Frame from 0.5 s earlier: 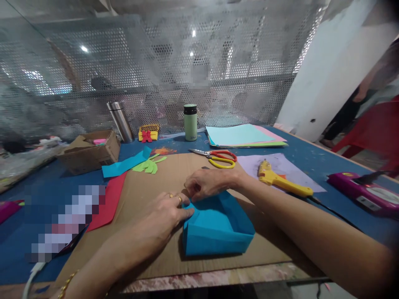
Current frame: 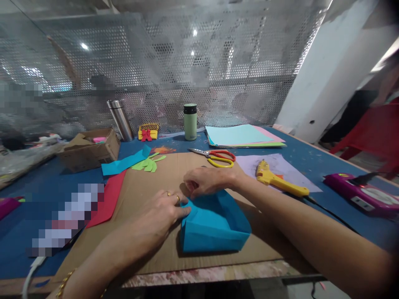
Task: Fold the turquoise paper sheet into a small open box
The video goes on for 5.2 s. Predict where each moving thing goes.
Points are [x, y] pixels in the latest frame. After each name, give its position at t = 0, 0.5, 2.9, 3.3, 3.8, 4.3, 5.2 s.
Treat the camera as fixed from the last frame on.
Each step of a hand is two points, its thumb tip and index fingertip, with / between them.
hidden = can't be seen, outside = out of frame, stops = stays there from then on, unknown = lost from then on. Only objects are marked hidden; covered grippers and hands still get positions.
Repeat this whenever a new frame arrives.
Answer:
right hand: [194, 199]/[194, 192] [195, 196]/[192, 195] [211, 198]/[215, 207] [210, 207]/[206, 210] [213, 210]/[210, 211] [220, 211]/[205, 196] [222, 217]/[214, 214]

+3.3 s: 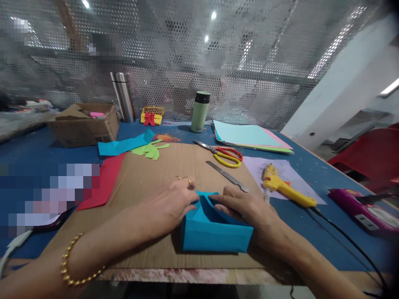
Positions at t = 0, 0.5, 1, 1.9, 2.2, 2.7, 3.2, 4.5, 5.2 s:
turquoise folded paper box: [216, 224] [214, 225] [216, 226] [216, 227] [215, 227] [215, 228] [215, 226] [219, 245] [215, 249]
left hand: [200, 205]/[200, 210] [206, 206]/[204, 209] [203, 207]/[203, 211] [191, 195]/[196, 194] [197, 195]/[200, 198] [198, 196]/[199, 198] [201, 197]/[200, 197] [206, 200]/[209, 202] [214, 203]/[212, 203]
right hand: [218, 207]/[211, 208] [220, 210]/[215, 210] [226, 211]/[212, 194] [228, 218]/[220, 213] [229, 216]/[222, 215] [227, 215]/[219, 213] [227, 214]/[220, 214] [214, 195]/[216, 201] [217, 206]/[222, 209]

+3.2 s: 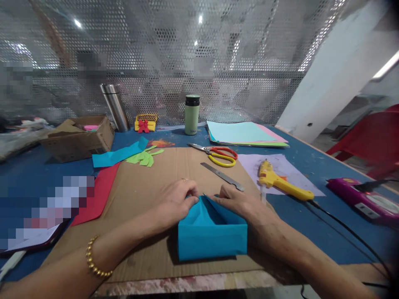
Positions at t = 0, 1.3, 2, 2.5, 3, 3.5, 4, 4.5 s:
turquoise folded paper box: [211, 228] [215, 248] [210, 253] [207, 255] [209, 253] [211, 253] [213, 254] [214, 245]
left hand: [195, 200]/[195, 200] [200, 203]/[203, 205] [206, 205]/[205, 206] [205, 205]/[202, 205] [202, 205]/[207, 193] [202, 206]/[206, 195] [206, 206]/[205, 198] [206, 193]/[202, 196]
right hand: [221, 216]/[215, 216] [207, 197]/[211, 202] [210, 208]/[216, 211] [208, 209]/[216, 212] [206, 197]/[224, 206] [203, 198]/[224, 205] [202, 209]/[219, 210] [204, 201]/[213, 206]

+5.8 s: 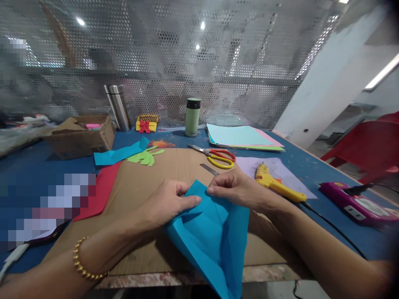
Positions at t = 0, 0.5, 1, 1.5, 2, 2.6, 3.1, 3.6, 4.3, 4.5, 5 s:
turquoise folded paper box: [209, 233] [210, 226] [214, 239] [216, 238] [217, 241] [217, 240] [212, 241] [215, 240] [215, 242] stops
left hand: [204, 199]/[197, 205] [206, 193]/[199, 200] [208, 204]/[193, 210] [205, 195]/[186, 206] [199, 194]/[186, 202] [199, 196]/[187, 201] [199, 195]/[189, 201] [205, 185]/[192, 200] [203, 191]/[188, 205] [204, 192]/[189, 207] [200, 197]/[187, 208]
right hand: [206, 191]/[213, 201] [205, 188]/[213, 197] [198, 196]/[205, 199] [200, 188]/[204, 193] [198, 188]/[203, 192] [200, 189]/[199, 191] [203, 191]/[200, 193] [203, 189]/[200, 192] [201, 189]/[206, 197] [201, 192]/[208, 197] [203, 188]/[214, 199]

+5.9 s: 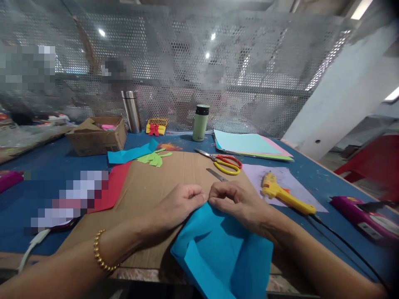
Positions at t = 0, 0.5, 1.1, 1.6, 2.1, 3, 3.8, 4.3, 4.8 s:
turquoise folded paper box: [223, 249] [220, 249] [224, 253] [217, 247] [227, 257] [210, 201] [217, 212] [222, 219] [219, 222]
left hand: [213, 195]/[200, 209] [208, 201]/[202, 210] [210, 209]/[201, 217] [211, 199]/[203, 208] [216, 207]/[204, 216] [203, 171]/[195, 183] [201, 185]/[200, 188] [210, 184]/[202, 194] [216, 184]/[210, 195]
right hand: [209, 200]/[217, 208] [208, 198]/[218, 206] [208, 199]/[223, 210] [211, 195]/[217, 204] [213, 204]/[219, 210] [224, 176]/[216, 177] [220, 179]/[222, 184] [219, 176]/[223, 186] [222, 177]/[224, 186]

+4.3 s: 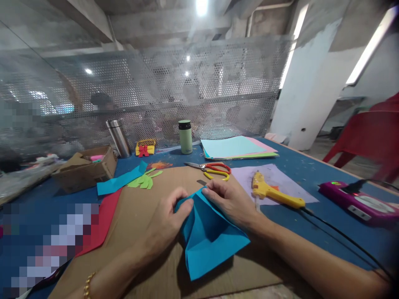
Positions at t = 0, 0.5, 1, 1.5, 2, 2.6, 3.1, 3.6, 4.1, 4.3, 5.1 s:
turquoise folded paper box: [210, 233] [208, 237] [204, 239] [203, 244] [199, 240] [186, 236] [197, 239] [191, 251] [189, 256] [188, 254] [190, 251]
left hand: [193, 198]/[188, 210] [199, 198]/[196, 209] [197, 198]/[199, 206] [199, 198]/[196, 213] [195, 198]/[196, 208] [185, 200]/[181, 203] [198, 205]/[200, 208] [197, 214]/[199, 219] [196, 214]/[200, 221] [195, 212]/[196, 221] [195, 212]/[194, 218]
right hand: [200, 188]/[208, 197] [204, 188]/[209, 197] [202, 194]/[205, 199] [200, 196]/[205, 203] [197, 196]/[202, 199] [191, 199]/[191, 200] [205, 192]/[208, 200] [199, 207]/[208, 213] [196, 216]/[206, 218] stops

